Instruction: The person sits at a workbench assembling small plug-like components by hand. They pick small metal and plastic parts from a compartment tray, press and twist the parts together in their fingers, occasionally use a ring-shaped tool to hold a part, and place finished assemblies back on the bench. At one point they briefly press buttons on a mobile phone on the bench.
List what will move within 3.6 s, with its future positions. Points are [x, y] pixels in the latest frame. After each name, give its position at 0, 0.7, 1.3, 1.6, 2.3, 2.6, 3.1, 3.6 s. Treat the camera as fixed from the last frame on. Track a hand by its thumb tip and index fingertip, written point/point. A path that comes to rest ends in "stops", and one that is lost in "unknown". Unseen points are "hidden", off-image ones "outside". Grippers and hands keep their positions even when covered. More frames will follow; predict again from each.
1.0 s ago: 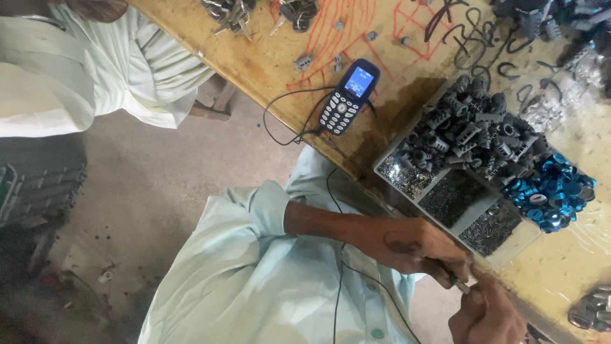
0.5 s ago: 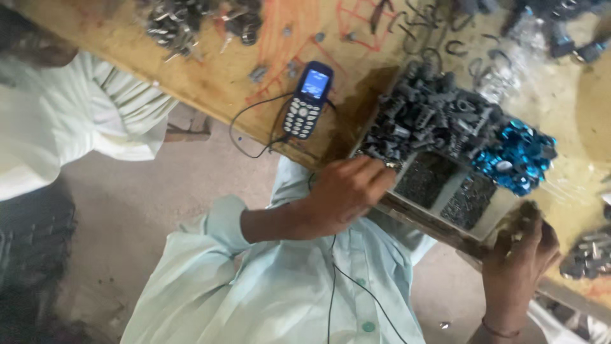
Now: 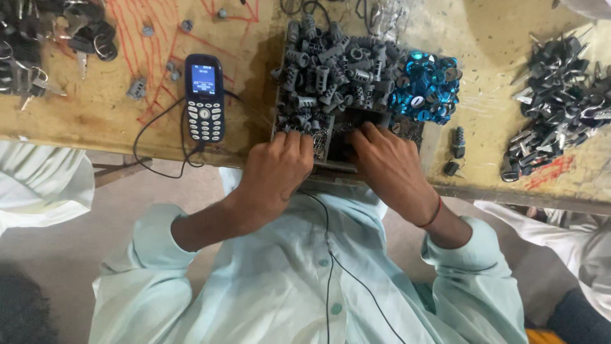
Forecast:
tiny metal part: hidden [346, 163] [360, 162] [365, 163] [364, 172] [356, 177] [361, 174] [372, 180]
left hand: [286, 166]/[298, 155] [340, 167]/[338, 160] [353, 164]/[355, 155] [354, 164]/[360, 152] [353, 178]/[354, 167] [353, 181]/[354, 176] [357, 180]/[355, 171] [366, 176]/[373, 173]
right hand: [355, 158]/[359, 148] [373, 161]/[372, 159] [372, 162]/[368, 163] [376, 161]/[366, 163] [368, 173]/[379, 157] [398, 166]/[405, 157] [409, 158]/[415, 153] [374, 190]/[378, 181]

